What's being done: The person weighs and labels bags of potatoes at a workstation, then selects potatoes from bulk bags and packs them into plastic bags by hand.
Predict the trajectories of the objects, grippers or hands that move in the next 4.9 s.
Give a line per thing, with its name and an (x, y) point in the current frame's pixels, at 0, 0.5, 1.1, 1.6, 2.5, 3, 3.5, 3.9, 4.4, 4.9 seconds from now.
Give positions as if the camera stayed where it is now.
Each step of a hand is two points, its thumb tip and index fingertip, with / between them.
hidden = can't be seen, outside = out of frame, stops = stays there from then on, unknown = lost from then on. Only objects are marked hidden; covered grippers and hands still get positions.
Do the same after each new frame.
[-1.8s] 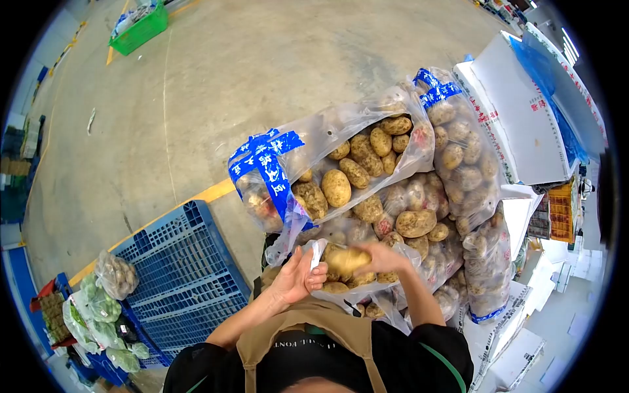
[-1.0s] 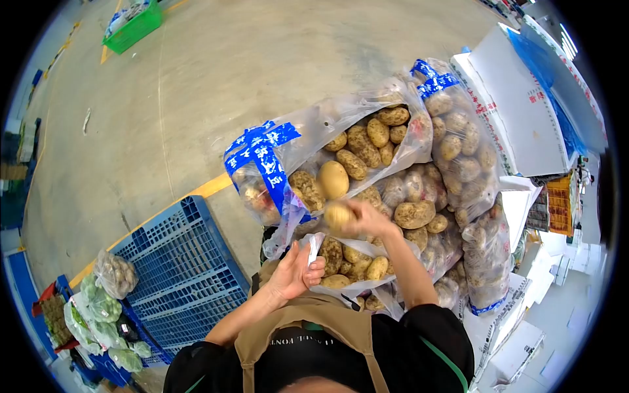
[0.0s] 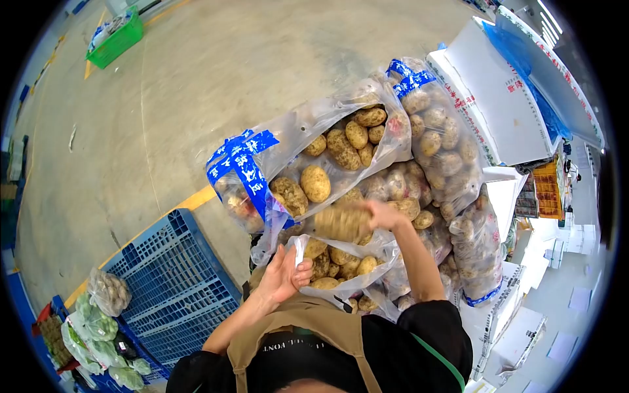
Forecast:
translucent plastic bag of potatoes: (336, 265) (332, 266) (346, 265) (352, 290) (348, 269) (350, 271) (348, 268) (340, 263) (349, 261) (353, 272)
oblong muddy potato: (342, 222) (336, 275) stops
smooth pale potato: (314, 183) (311, 185) (329, 279) (298, 273) stops
small brown potato: hidden hidden hidden hidden (372, 120) (346, 173) hidden hidden hidden hidden
large long yellow potato: hidden hidden hidden hidden hidden hidden hidden (371, 109) (362, 123) (327, 284)
left hand: (278, 244)/(306, 242) (282, 250)/(309, 246) (299, 268)/(329, 256) (314, 300)/(339, 281) (271, 267)/(305, 262) (264, 254)/(298, 247) (270, 256)/(305, 250) (273, 251)/(304, 245) (273, 248)/(306, 242) (280, 255)/(309, 247)
right hand: (356, 233)/(342, 205) (300, 182)/(325, 169) (329, 294)/(324, 263) (391, 309)/(399, 297) (370, 117)/(373, 111) (349, 186)/(349, 174) (357, 135)/(371, 125) (351, 97)/(380, 97) (374, 134)/(368, 123) (360, 286)/(355, 267)

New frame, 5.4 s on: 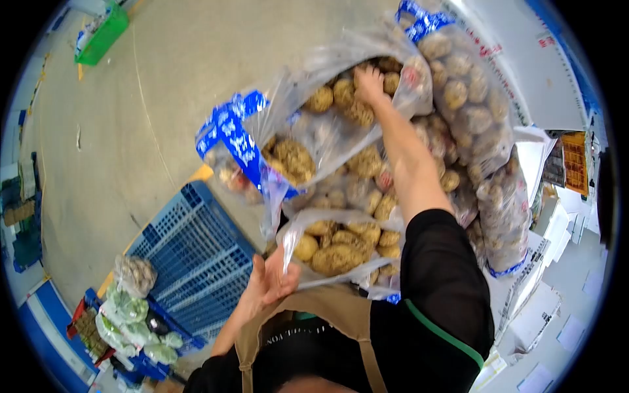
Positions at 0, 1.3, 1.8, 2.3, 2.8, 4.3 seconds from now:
translucent plastic bag of potatoes: (340, 247) (355, 245) (340, 246) (333, 239) (350, 245) (361, 241)
brown oval potato: (365, 79) (370, 214) hidden hidden hidden hidden
speckled brown potato: (317, 98) (317, 98) (317, 103) (331, 135) (390, 221) (389, 216)
large long muddy potato: (356, 109) (356, 109) (356, 109) (356, 109) (356, 109) (366, 245)
left hand: (251, 257)/(294, 240) (263, 239)/(304, 221) (258, 251)/(302, 231) (256, 243)/(302, 223) (260, 260)/(307, 236) (281, 259)/(310, 234)
right hand: (360, 92)/(356, 67) (379, 226)/(365, 194) (319, 106)/(313, 84) (337, 142)/(338, 112) (393, 243)/(400, 212) (377, 241)/(382, 219)

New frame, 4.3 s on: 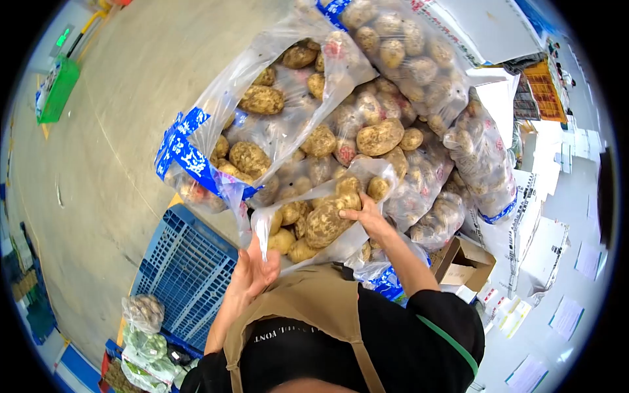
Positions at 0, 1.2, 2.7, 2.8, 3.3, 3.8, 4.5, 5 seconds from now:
translucent plastic bag of potatoes: (316, 216) (276, 244) (329, 254) (325, 256) (284, 313) (311, 375) (343, 391) outside
large long muddy potato: (329, 220) (289, 257) hidden hidden hidden hidden hidden hidden
left hand: (238, 250)/(268, 222) (246, 284)/(274, 255) (280, 286)/(286, 278) (276, 277)/(279, 276) (256, 318)/(250, 325) (304, 364)/(284, 359) (359, 392)/(357, 385) outside
right hand: (340, 214)/(345, 192) (216, 119)/(215, 108) (382, 203)/(379, 213) (371, 229)/(371, 241) (317, 351)/(313, 356) (282, 392)/(272, 392) outside outside

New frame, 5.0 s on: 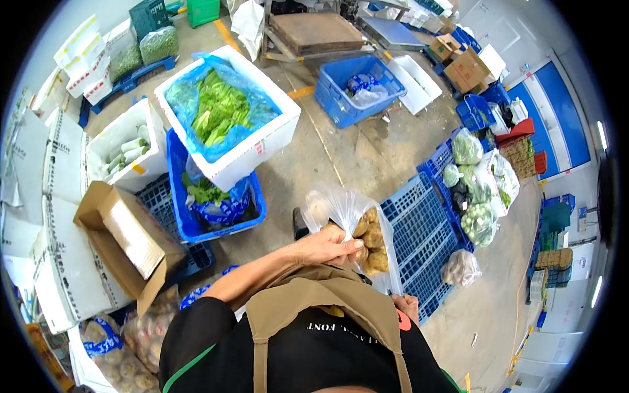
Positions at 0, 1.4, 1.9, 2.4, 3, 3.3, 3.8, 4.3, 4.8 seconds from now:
translucent plastic bag of potatoes: (356, 233) outside outside (348, 1) outside (349, 0) (350, 3) (348, 0) (343, 16)
left hand: (362, 243)/(348, 262) outside outside outside outside outside outside outside outside
right hand: (394, 296)/(393, 308) outside outside outside outside outside outside outside (367, 2)/(363, 4)

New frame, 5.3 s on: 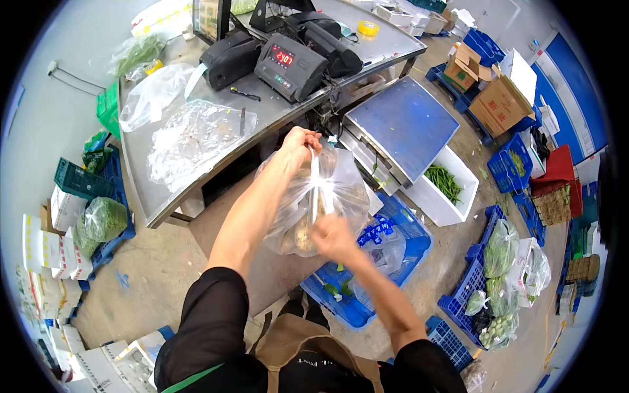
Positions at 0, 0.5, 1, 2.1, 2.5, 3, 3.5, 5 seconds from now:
translucent plastic bag of potatoes: (313, 200) (301, 210) (308, 208) (312, 200) stops
left hand: (314, 133)/(317, 133) (298, 154)/(310, 153) (302, 158)/(306, 150) (237, 314)/(240, 313) (157, 299)/(160, 296) (131, 283)/(137, 281) (98, 234)/(102, 234) (102, 160)/(104, 161)
right hand: (313, 231)/(321, 236) (332, 191)/(324, 163) (324, 183)/(323, 183) (297, 300)/(296, 293) (163, 296)/(163, 292) (125, 268)/(124, 261) (113, 196)/(118, 193) (94, 151)/(97, 153)

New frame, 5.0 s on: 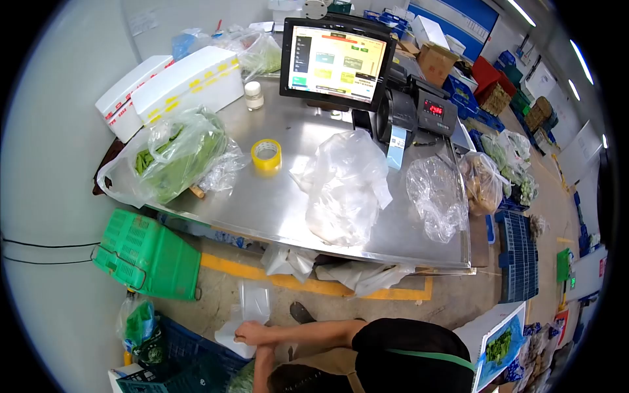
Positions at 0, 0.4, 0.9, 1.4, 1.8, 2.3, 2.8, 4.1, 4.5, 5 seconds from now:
empty clear plastic bag: (246, 319) (310, 328) (429, 307) (481, 313) (492, 302) (511, 293) (539, 285) (555, 303) (557, 311) (549, 328)
left hand: (275, 330)/(271, 329) (343, 320)/(336, 316) (445, 306)/(445, 308) (489, 324)/(482, 325) (493, 301)/(489, 302) (516, 251)/(516, 253) (547, 273)/(547, 272) (563, 282)/(563, 283) (565, 293)/(565, 290) (559, 311)/(559, 311)
right hand: (239, 335)/(243, 332) (340, 308)/(340, 314) (455, 330)/(454, 327) (485, 330)/(483, 332) (501, 299)/(499, 303) (509, 332)/(507, 335) (540, 292)/(542, 289) (548, 326)/(548, 329) (548, 339)/(548, 341) (539, 344)/(536, 347)

